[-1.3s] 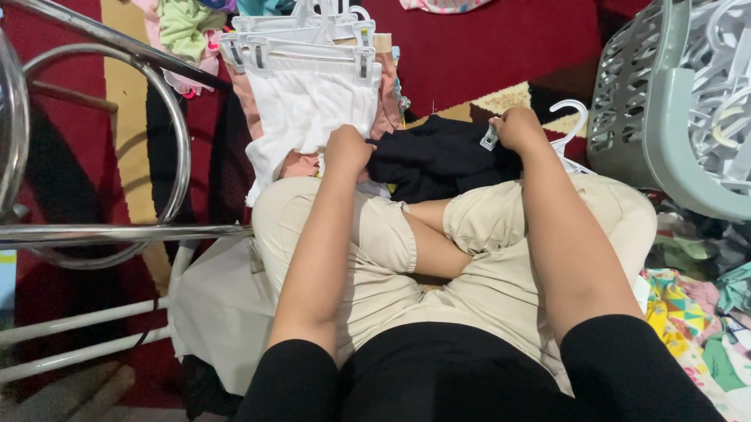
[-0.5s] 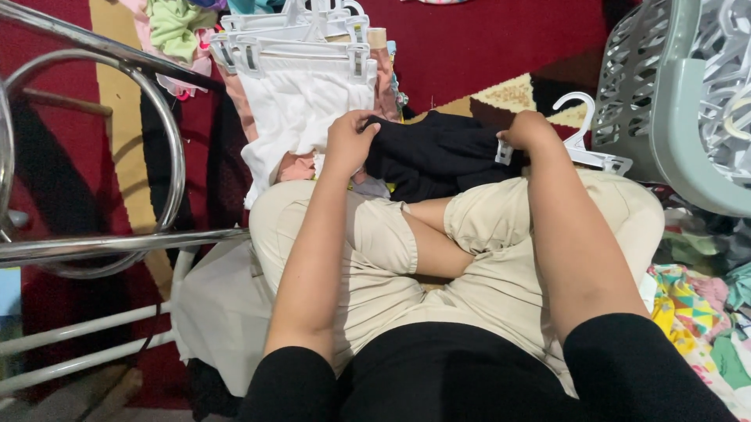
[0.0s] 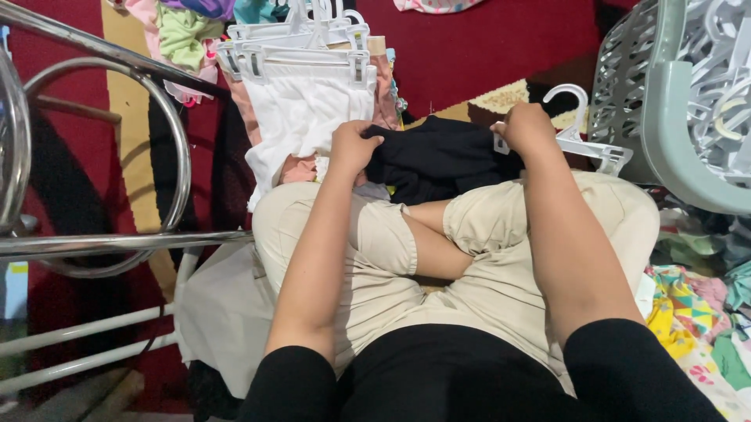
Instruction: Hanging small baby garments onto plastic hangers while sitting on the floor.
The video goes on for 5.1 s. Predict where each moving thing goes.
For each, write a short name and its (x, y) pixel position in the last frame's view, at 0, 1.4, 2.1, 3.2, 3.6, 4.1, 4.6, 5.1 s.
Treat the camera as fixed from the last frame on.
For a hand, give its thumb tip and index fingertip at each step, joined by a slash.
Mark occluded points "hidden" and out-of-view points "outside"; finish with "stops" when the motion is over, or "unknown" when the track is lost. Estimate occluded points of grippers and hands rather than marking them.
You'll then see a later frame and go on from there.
white plastic clip hanger: (563, 142) (481, 125) (476, 130) (481, 144) (480, 138) (474, 133) (484, 131) (486, 131)
left hand: (381, 139)/(374, 127) (408, 144)/(420, 131) (409, 151)/(422, 142) (425, 152)/(430, 148) (425, 149)/(428, 140) (419, 137)/(418, 124) (417, 131)/(415, 126) (414, 128)/(412, 131)
right hand: (497, 131)/(512, 129) (466, 132)/(467, 125) (463, 141)/(467, 145) (457, 150)/(457, 149) (456, 148)/(452, 138) (447, 133)/(441, 116) (445, 125)/(444, 108) (446, 122)/(443, 109)

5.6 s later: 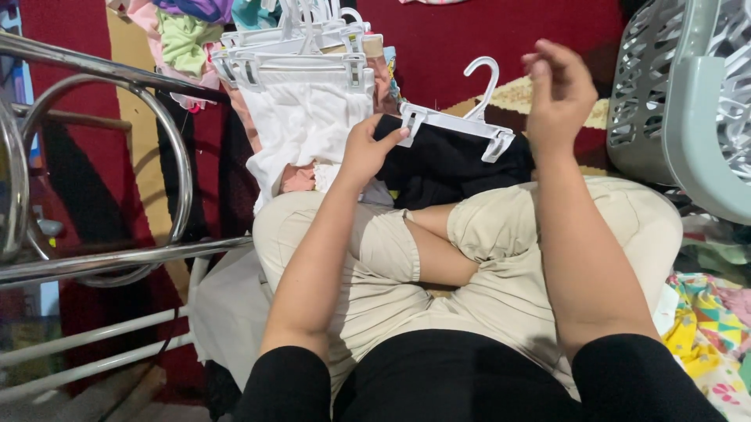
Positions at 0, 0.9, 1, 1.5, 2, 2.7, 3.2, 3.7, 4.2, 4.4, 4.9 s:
black baby shorts: (451, 162) (432, 166) (429, 166) (434, 143) (436, 136) (438, 137) (433, 159) (434, 169) stops
white plastic clip hanger: (462, 123) (451, 139) (455, 144) (425, 92) (414, 68) (427, 76) (448, 120) (464, 128) stops
left hand: (403, 134)/(401, 130) (384, 134)/(380, 114) (384, 136)/(381, 117) (350, 114)/(345, 100) (342, 102)/(338, 105) (360, 105)/(353, 100) (405, 132)/(401, 114) (416, 144)/(417, 125) (412, 134)/(414, 126) (413, 135)/(415, 130) (414, 137)/(416, 133)
right hand: (525, 70)/(527, 53) (458, 102)/(466, 118) (459, 101)/(475, 123) (513, 79)/(516, 77) (519, 79)/(529, 79) (508, 85)/(507, 79) (459, 111)/(459, 90) (437, 143)/(436, 121) (440, 137)/(443, 121) stops

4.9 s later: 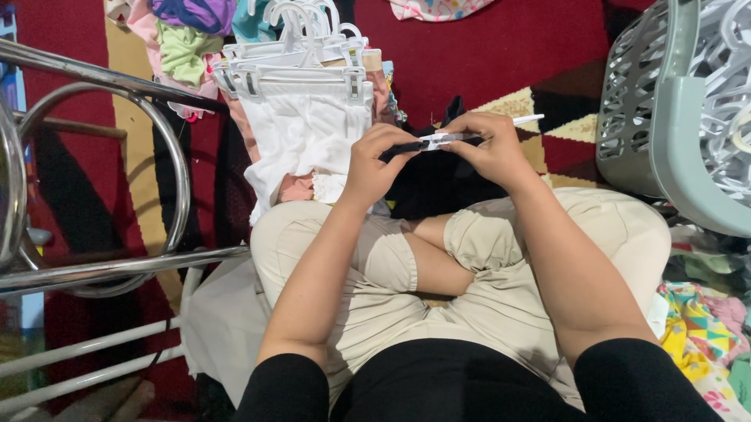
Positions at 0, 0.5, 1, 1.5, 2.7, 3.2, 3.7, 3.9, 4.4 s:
black baby shorts: (441, 178) (441, 178) (441, 178) (440, 178) (432, 178) (420, 176) (428, 151) stops
white plastic clip hanger: (469, 136) (471, 136) (471, 136) (471, 139) (479, 195) (448, 158) (415, 85) (417, 83) (421, 91)
left hand: (417, 146)/(420, 143) (415, 147)/(417, 143) (413, 147)/(416, 143) (412, 144)/(412, 136) (409, 168)/(405, 147) (372, 150)/(364, 133) (346, 116)/(336, 116) (349, 112)/(337, 117) (354, 110)/(344, 119)
right hand: (442, 147)/(444, 135) (445, 147)/(446, 137) (445, 147)/(446, 137) (443, 150)/(441, 135) (451, 129)/(452, 117) (460, 135)/(462, 137) (517, 96)/(526, 94) (517, 93)/(529, 93) (508, 96)/(519, 92)

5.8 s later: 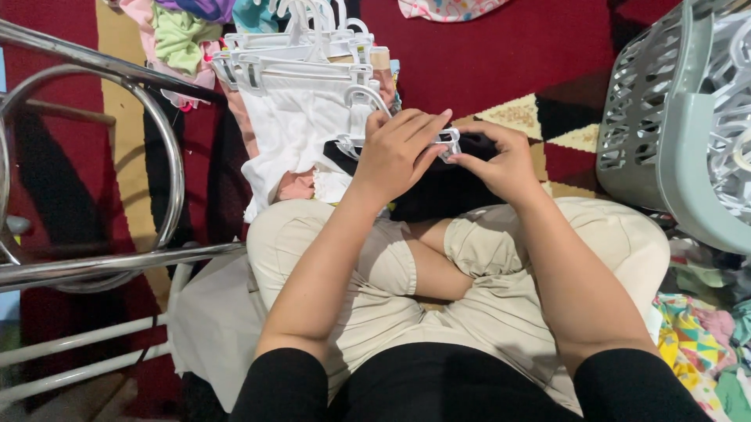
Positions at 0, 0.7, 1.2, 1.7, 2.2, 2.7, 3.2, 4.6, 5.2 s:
left hand: (447, 145)/(450, 113) (426, 137)/(423, 124) (422, 132)/(415, 123) (419, 130)/(414, 121) (425, 137)/(419, 128) (431, 142)/(425, 135) (436, 145)/(429, 141) (429, 145)/(421, 141) (438, 152)/(430, 148)
right hand: (450, 159)/(457, 131) (470, 142)/(472, 132) (466, 149)/(468, 141) (464, 151)/(465, 147) (462, 148)/(467, 143) (462, 146)/(469, 144) (461, 144)/(468, 146) (459, 151)/(461, 148) (452, 152)/(461, 155)

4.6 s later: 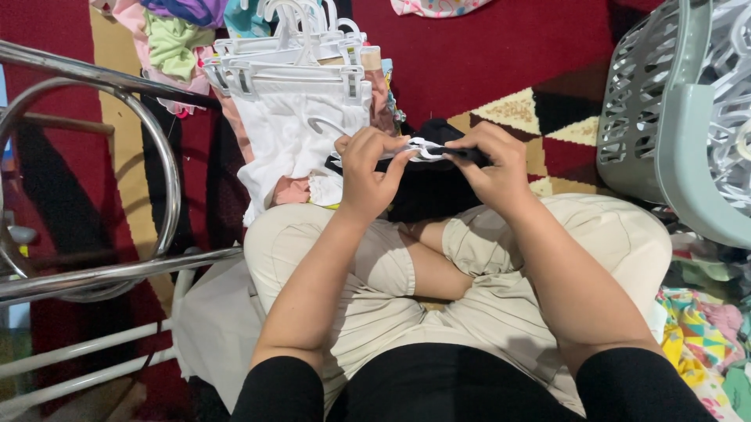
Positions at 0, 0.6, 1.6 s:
black baby shorts: (429, 182) (431, 186) (438, 151)
white plastic clip hanger: (387, 150) (386, 156) (441, 85)
left hand: (416, 147)/(408, 143) (426, 153)/(418, 149) (322, 110)/(291, 82)
right hand: (449, 151)/(451, 148) (441, 152)/(451, 155) (499, 108)/(517, 103)

